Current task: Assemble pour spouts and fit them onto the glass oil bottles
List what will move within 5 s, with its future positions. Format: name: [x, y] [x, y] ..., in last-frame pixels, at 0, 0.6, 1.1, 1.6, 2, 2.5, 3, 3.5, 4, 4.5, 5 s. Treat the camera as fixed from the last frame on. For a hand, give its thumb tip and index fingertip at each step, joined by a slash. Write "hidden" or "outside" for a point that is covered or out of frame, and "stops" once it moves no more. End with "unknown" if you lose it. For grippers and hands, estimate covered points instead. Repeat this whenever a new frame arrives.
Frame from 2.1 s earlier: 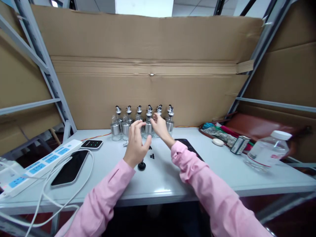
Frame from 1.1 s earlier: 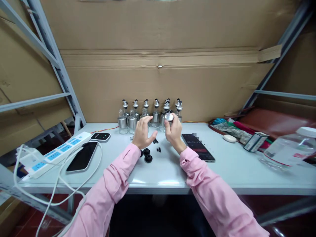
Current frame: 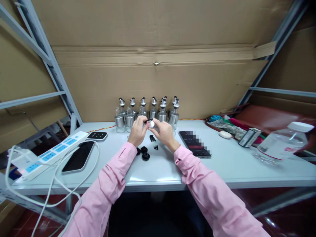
glass oil bottle with steel sleeve: [158, 127] [167, 124] [160, 127] [152, 122] stops
steel pour spout: [151, 124] [137, 119] [137, 120] [143, 125] [144, 125] [145, 126] [144, 126] [145, 126] [143, 128] [148, 129] [149, 132]
left hand: [148, 123]/[148, 122] [135, 120]/[135, 120] [135, 120]/[135, 120] [142, 125]/[142, 125] [142, 124]/[142, 125] [143, 125]/[142, 126] [143, 125]/[143, 126] [143, 126]/[143, 127] [147, 127]/[144, 130] [150, 131]/[148, 127] [151, 135]/[148, 134]
right hand: [149, 128]/[150, 120] [164, 120]/[170, 108] [160, 124]/[159, 120] [159, 128]/[154, 118] [158, 138]/[155, 137] [160, 141]/[160, 143] [152, 147]/[157, 147] [153, 149]/[156, 147] [153, 124]/[154, 122] [147, 131]/[147, 123] [147, 132]/[149, 126]

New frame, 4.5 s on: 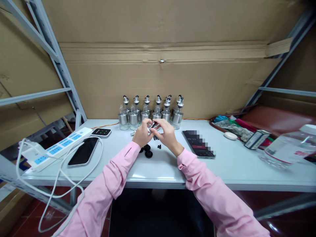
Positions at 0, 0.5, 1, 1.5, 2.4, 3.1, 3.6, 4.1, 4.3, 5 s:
steel pour spout: [153, 126] [153, 130] [152, 132] [148, 128] [146, 126] [150, 131] [150, 129] [151, 130] [151, 130] [149, 126]
left hand: [154, 129]/[152, 125] [155, 133]/[151, 132] [154, 133]/[151, 135] [152, 129]/[148, 131] [151, 127]/[147, 127] [152, 133]/[151, 131] [151, 130]/[153, 128] [154, 132]/[153, 129] [156, 133]/[155, 130] [152, 127]/[151, 127]
right hand: [151, 129]/[152, 121] [151, 130]/[153, 124] [158, 124]/[157, 130] [159, 126]/[159, 129] [163, 133]/[157, 130] [158, 130]/[154, 130] [154, 129]/[152, 129] [155, 128]/[155, 133] [155, 126]/[158, 134] [156, 138]/[157, 140]

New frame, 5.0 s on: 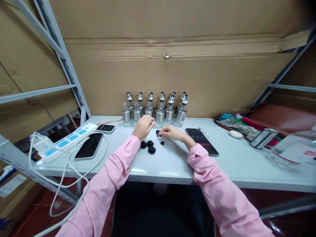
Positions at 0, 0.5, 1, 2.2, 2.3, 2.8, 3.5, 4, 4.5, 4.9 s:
left hand: [155, 123]/[154, 124] [156, 124]/[155, 125] [156, 125]/[155, 125] [160, 128]/[157, 120] [160, 128]/[158, 120] [157, 128]/[158, 121] [156, 124]/[155, 122] [157, 124]/[156, 124] [159, 131]/[160, 125] [157, 129]/[159, 124]
right hand: [159, 134]/[159, 137] [161, 139]/[160, 141] [160, 142]/[161, 143] [160, 120]/[161, 124] [159, 120]/[160, 125] [157, 124]/[158, 123] [156, 127]/[157, 123] [157, 128]/[155, 126] [157, 124]/[158, 126] [157, 124]/[157, 126]

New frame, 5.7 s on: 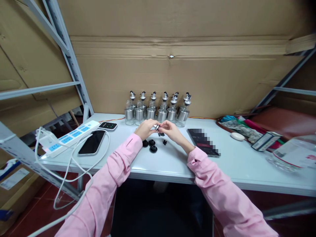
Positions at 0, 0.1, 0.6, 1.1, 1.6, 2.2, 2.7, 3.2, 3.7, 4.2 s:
steel pour spout: [155, 127] [154, 126] [153, 124] [152, 123] [146, 119] [146, 127] [147, 129] hidden hidden hidden
round black plastic cap: hidden hidden [159, 125] [158, 123] [165, 119] [157, 130] [153, 137] [151, 138] stops
left hand: [157, 131]/[161, 126] [157, 132]/[160, 125] [156, 129]/[157, 122] [158, 128]/[156, 122] [148, 119]/[148, 118] [149, 127]/[150, 125] [151, 130]/[152, 124] stops
right hand: [158, 128]/[161, 127] [158, 129]/[161, 126] [159, 128]/[158, 126] [159, 127]/[157, 127] [167, 122]/[165, 123] [157, 131]/[156, 129] [155, 136]/[153, 136] [154, 140]/[151, 136] [155, 151]/[149, 138] [156, 150]/[149, 136]

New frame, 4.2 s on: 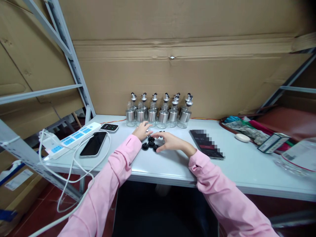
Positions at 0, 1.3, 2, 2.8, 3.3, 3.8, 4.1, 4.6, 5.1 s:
round black plastic cap: [156, 148] hidden hidden [148, 145] [148, 145] [149, 145] [148, 147] [146, 146] [146, 145]
left hand: [152, 132]/[153, 126] [151, 131]/[152, 126] [151, 132]/[152, 126] [151, 132]/[153, 124] [151, 131]/[152, 124] [148, 124]/[148, 118] stops
right hand: [157, 151]/[151, 137] [142, 152]/[145, 141] [140, 151]/[144, 147] [143, 148]/[143, 144] [143, 148]/[143, 143] [143, 149]/[142, 140] [143, 152]/[142, 141] [141, 149]/[139, 144] [141, 148]/[138, 144]

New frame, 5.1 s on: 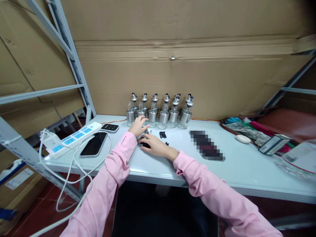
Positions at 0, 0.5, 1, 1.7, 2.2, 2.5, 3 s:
glass oil bottle with steel sleeve and spout: [173, 117] [173, 117] [173, 117] [173, 115] [173, 116] [173, 122] [168, 123]
round black plastic cap: [146, 145] [146, 145] [150, 146] [156, 149] stops
left hand: [149, 126]/[149, 120] [149, 126]/[149, 121] [149, 126]/[149, 121] [151, 128]/[152, 123] [154, 129]/[154, 120] [154, 127]/[154, 118] [162, 127]/[156, 109]
right hand: [141, 148]/[138, 144] [139, 149]/[141, 144] [141, 144]/[142, 135] [164, 112]/[179, 101] [169, 112]/[176, 105] [170, 118]/[176, 112] [163, 128]/[166, 116]

